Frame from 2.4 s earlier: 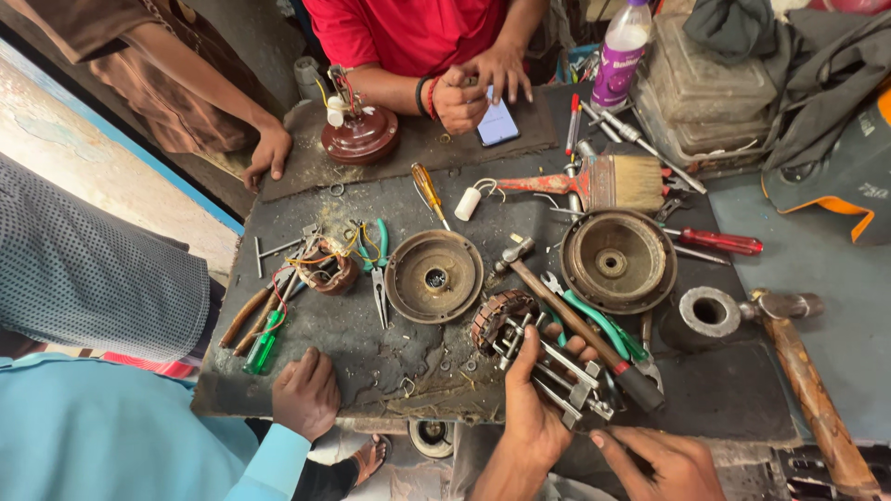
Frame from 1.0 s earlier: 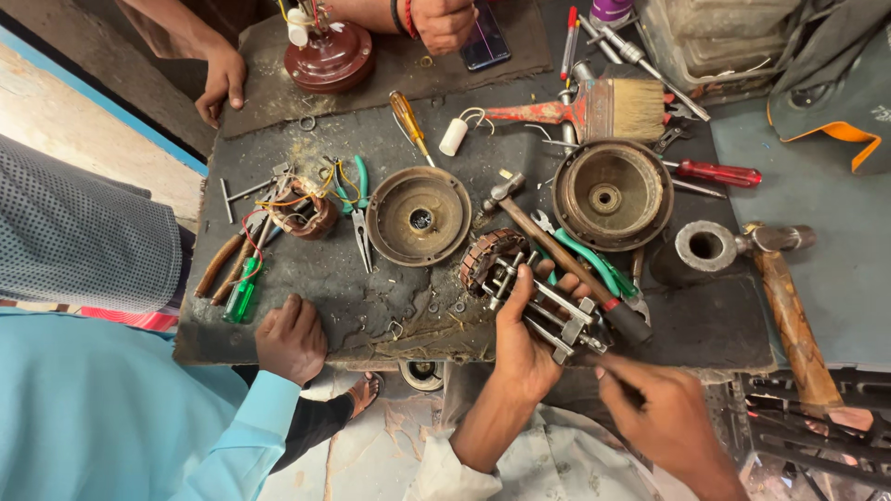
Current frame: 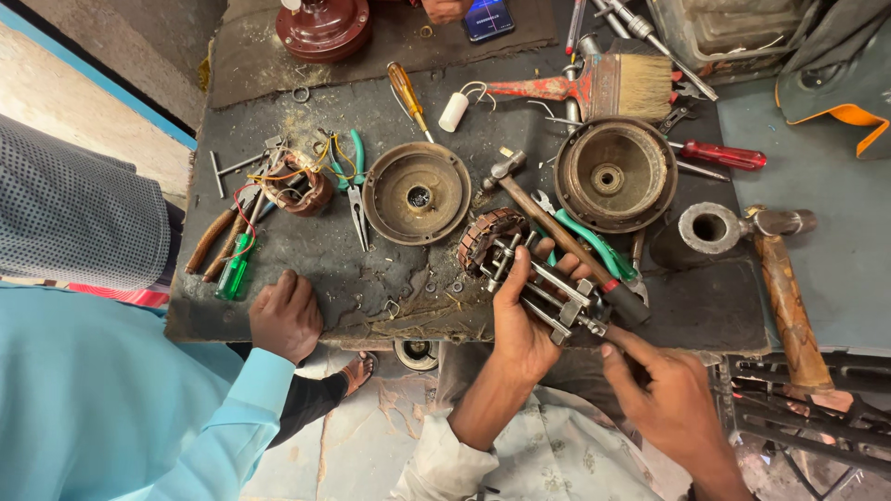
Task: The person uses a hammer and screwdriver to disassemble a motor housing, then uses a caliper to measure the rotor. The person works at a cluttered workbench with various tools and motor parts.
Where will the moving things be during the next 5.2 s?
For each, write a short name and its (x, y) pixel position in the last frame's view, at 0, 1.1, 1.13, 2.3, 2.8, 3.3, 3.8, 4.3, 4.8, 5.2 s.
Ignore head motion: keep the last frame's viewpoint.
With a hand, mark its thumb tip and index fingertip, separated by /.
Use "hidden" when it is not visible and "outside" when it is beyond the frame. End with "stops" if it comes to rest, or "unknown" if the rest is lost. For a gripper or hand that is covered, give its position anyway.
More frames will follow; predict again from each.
left hand: (516, 254)/(548, 246) (525, 267)/(558, 254) (525, 268)/(558, 254) (543, 261)/(569, 255) (536, 256)/(569, 254) (537, 269)/(563, 259) (546, 262)/(557, 266) (547, 256)/(549, 275) (538, 252)/(543, 276) (548, 260)/(547, 281)
right hand: (605, 353)/(607, 330) (589, 351)/(617, 340) (591, 348)/(621, 337) (594, 341)/(599, 334) (607, 345)/(628, 334) (618, 358)/(614, 324) (592, 364)/(602, 351) (589, 378)/(594, 371) (601, 359)/(609, 331) (599, 378)/(583, 354)

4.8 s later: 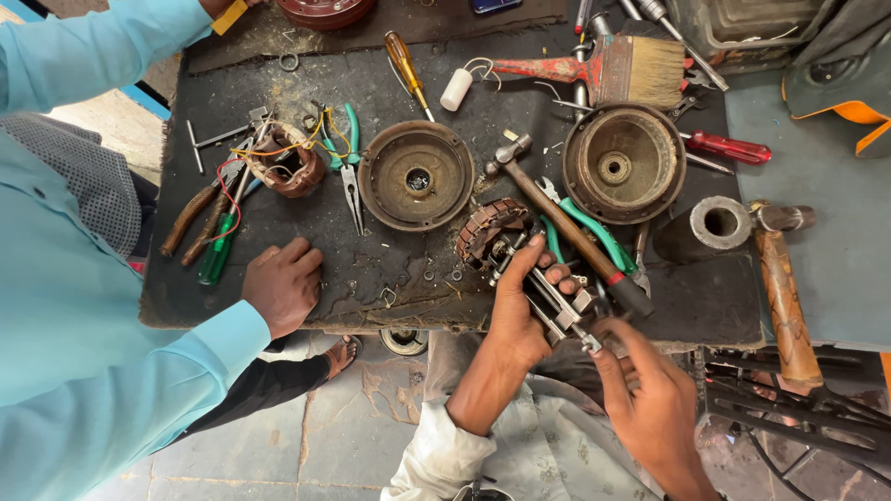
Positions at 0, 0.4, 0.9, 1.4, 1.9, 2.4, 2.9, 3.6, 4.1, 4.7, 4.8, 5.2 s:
steel bearing puller with T-handle: (547, 294) (550, 294) (556, 295) (558, 290) (558, 294) (558, 290) (556, 295) (560, 292) (569, 292) (592, 287) (592, 289) (577, 290)
copper-coloured motor rotor with shaft: (491, 231) (495, 233) (495, 232) (498, 229) (499, 230) (498, 230) (495, 233) (505, 226) (507, 230) (528, 216) (525, 216) (512, 214)
left hand: (537, 239)/(541, 263) (547, 248)/(544, 269) (548, 246)/(544, 268) (547, 239)/(545, 266) (549, 244)/(544, 268) (549, 242)/(545, 265) (542, 245)/(541, 267) (550, 247)/(545, 271) (563, 248)/(564, 265) (595, 244)/(594, 262) (596, 246)/(594, 264) (583, 251)/(579, 268)
right hand: (595, 349)/(603, 321) (594, 368)/(580, 344) (595, 377)/(592, 361) (589, 351)/(595, 349) (609, 347)/(617, 324) (559, 372)/(577, 364) (636, 309)/(637, 297) (586, 346)/(601, 349) (630, 331)/(575, 366) (564, 383)/(584, 371) (559, 386)/(582, 372) (546, 395)/(577, 370)

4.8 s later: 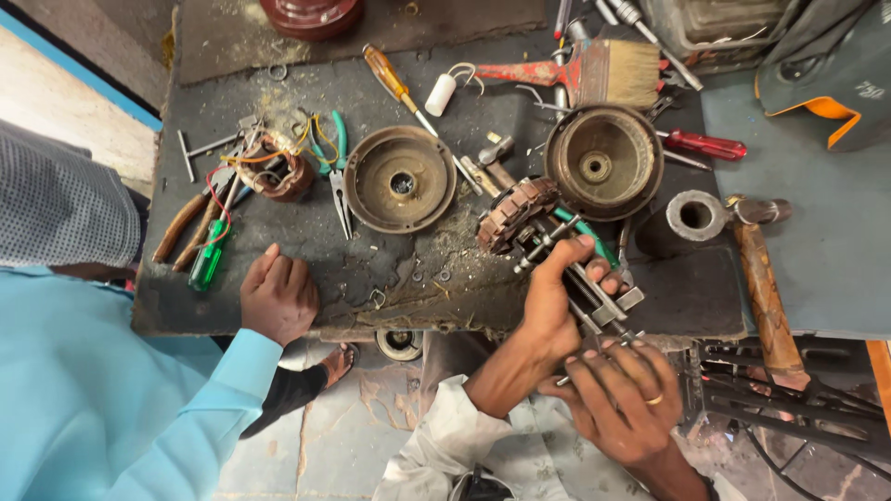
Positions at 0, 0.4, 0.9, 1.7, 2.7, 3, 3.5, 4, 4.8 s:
steel bearing puller with T-handle: (583, 283) (568, 284) (563, 294) (537, 289) (538, 291) (537, 291) stops
copper-coloured motor rotor with shaft: (517, 213) (503, 211) (503, 223) (476, 235) stops
left hand: (586, 240)/(585, 258) (573, 246)/(570, 262) (569, 253)/(569, 268) (539, 250)/(545, 258) (543, 255)/(547, 258) (544, 256)/(548, 259) (541, 258)/(546, 264) stops
right hand: (553, 378)/(574, 363) (540, 386)/(570, 362) (572, 363)/(591, 351) (557, 251)/(556, 237) (505, 232)/(525, 233) (509, 238)/(531, 235) (508, 244)/(511, 238) (514, 248)/(513, 240) (538, 256)/(527, 245)

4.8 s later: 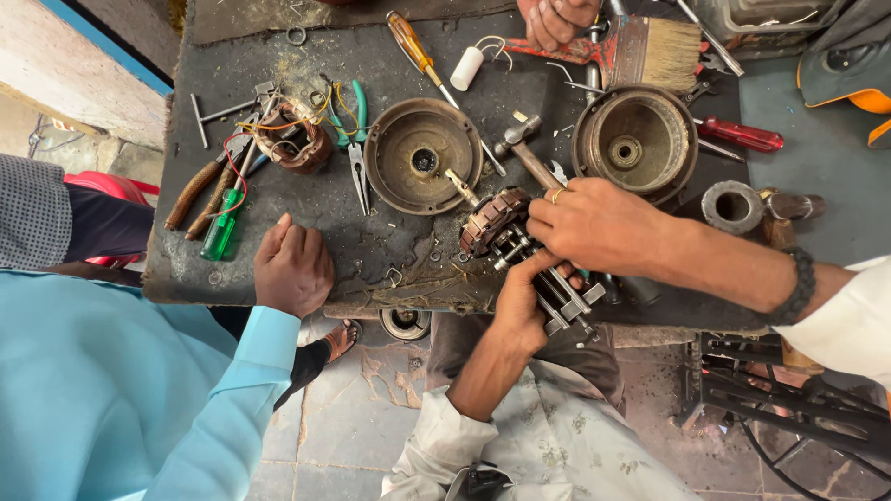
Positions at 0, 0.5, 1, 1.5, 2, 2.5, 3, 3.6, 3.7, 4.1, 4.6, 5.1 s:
steel bearing puller with T-handle: (551, 287) (550, 287) (553, 286) (552, 286) (552, 286) (551, 283) (551, 285) (548, 284) (548, 284) (548, 285) (548, 245) (567, 266)
copper-coloured motor rotor with shaft: (494, 220) (494, 220) (498, 220) (498, 220) (497, 221) (495, 219) (497, 222) (494, 221) (494, 220) (495, 222) (481, 202) (528, 229)
left hand: (555, 248)/(562, 258) (562, 247)/(561, 252) (565, 246)/(563, 250) (565, 246)/(565, 252) (565, 247)/(563, 249) (564, 246)/(564, 249) (563, 248)/(563, 252) (562, 248)/(558, 249) (563, 248)/(560, 251) (563, 247)/(562, 250) (537, 195)/(561, 219) (560, 220)/(602, 232)
right hand: (560, 245)/(549, 234) (564, 232)/(559, 224) (549, 225)/(555, 221) (547, 223)/(554, 223) (552, 230)/(554, 227) (550, 225)/(563, 232) (575, 238)/(554, 232) (555, 235)/(557, 234) (552, 232)/(557, 234) (551, 230)/(545, 222) (610, 317)/(585, 275) (637, 256)/(590, 223)

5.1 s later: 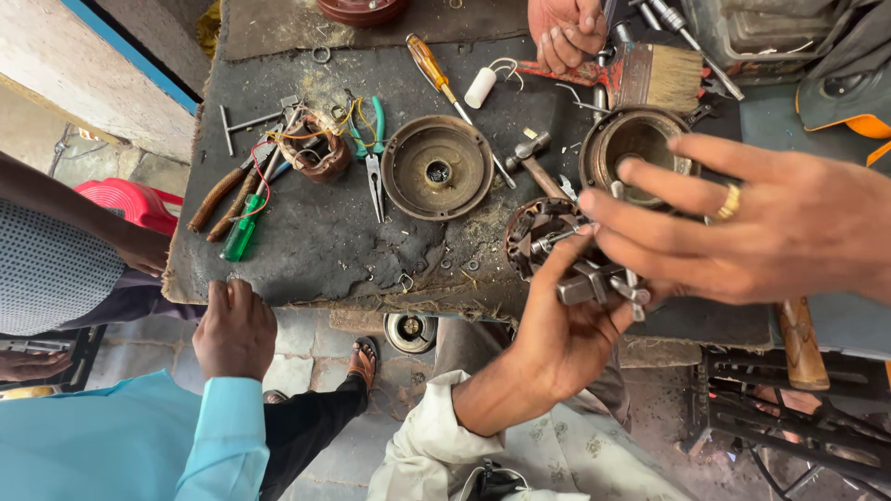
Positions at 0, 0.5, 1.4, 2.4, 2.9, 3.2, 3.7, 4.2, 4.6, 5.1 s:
steel bearing puller with T-handle: (578, 271) (558, 163) (567, 164) (577, 174) (583, 129) (590, 132) (616, 128) (593, 144) (608, 184) (601, 209)
copper-coloured motor rotor with shaft: (540, 237) (527, 204) (544, 226) (545, 243) (536, 223) (531, 212) (524, 194) (546, 230) (545, 244) (541, 251)
left hand: (571, 229)/(612, 240) (550, 209)/(506, 165) (605, 201)/(594, 167) (613, 205)/(600, 170) (605, 138)/(580, 119) (616, 138)/(594, 117) (638, 134)/(615, 103) (612, 165)/(600, 147) (618, 221)/(616, 191) (615, 242)/(610, 221)
right hand: (646, 262)/(601, 228) (585, 152)/(578, 103) (604, 163)/(610, 127) (610, 168)/(629, 137) (590, 120)/(636, 107) (597, 115)/(645, 118) (629, 106)/(670, 138) (688, 183)/(663, 129) (642, 190)/(607, 141) (630, 206)/(616, 134)

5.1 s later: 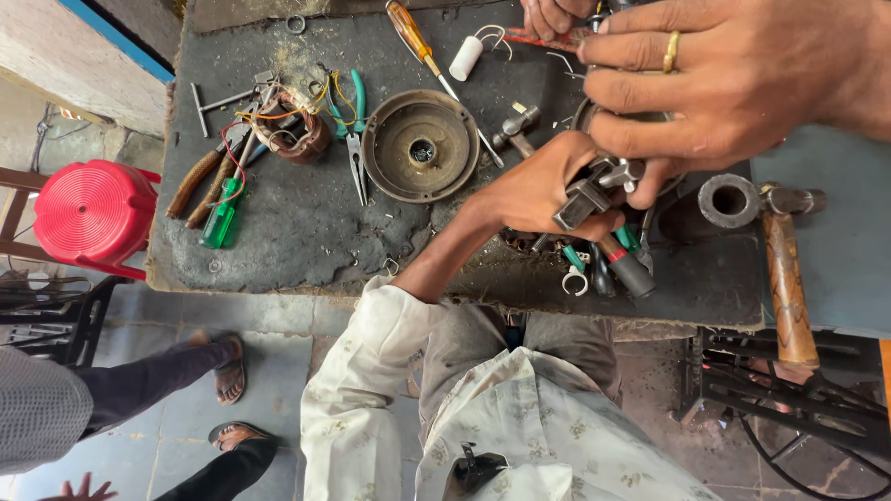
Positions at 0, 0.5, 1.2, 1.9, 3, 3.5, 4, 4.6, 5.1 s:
steel bearing puller with T-handle: (596, 192) (575, 208) (583, 185) (590, 185) (573, 158) (588, 191) (574, 260) (577, 164) (572, 157)
copper-coloured motor rotor with shaft: (532, 237) (521, 215) (505, 185) (510, 192) (532, 231) (534, 215) (537, 198) hidden hidden
left hand: (611, 226)/(606, 202) (594, 234)/(594, 211) (609, 225)/(603, 172) (604, 223)/(614, 144) (598, 198)/(583, 181) (589, 230)/(595, 202) (664, 270)/(687, 245) (607, 201)/(590, 163) (603, 183)/(582, 152)
right hand: (628, 190)/(612, 107) (612, 214)/(631, 112) (599, 191)/(647, 112) (597, 207)/(676, 141) (665, 147)/(661, 128) (628, 204)/(657, 172) (663, 240)/(565, 240) (608, 191)/(631, 115) (600, 166)/(639, 109)

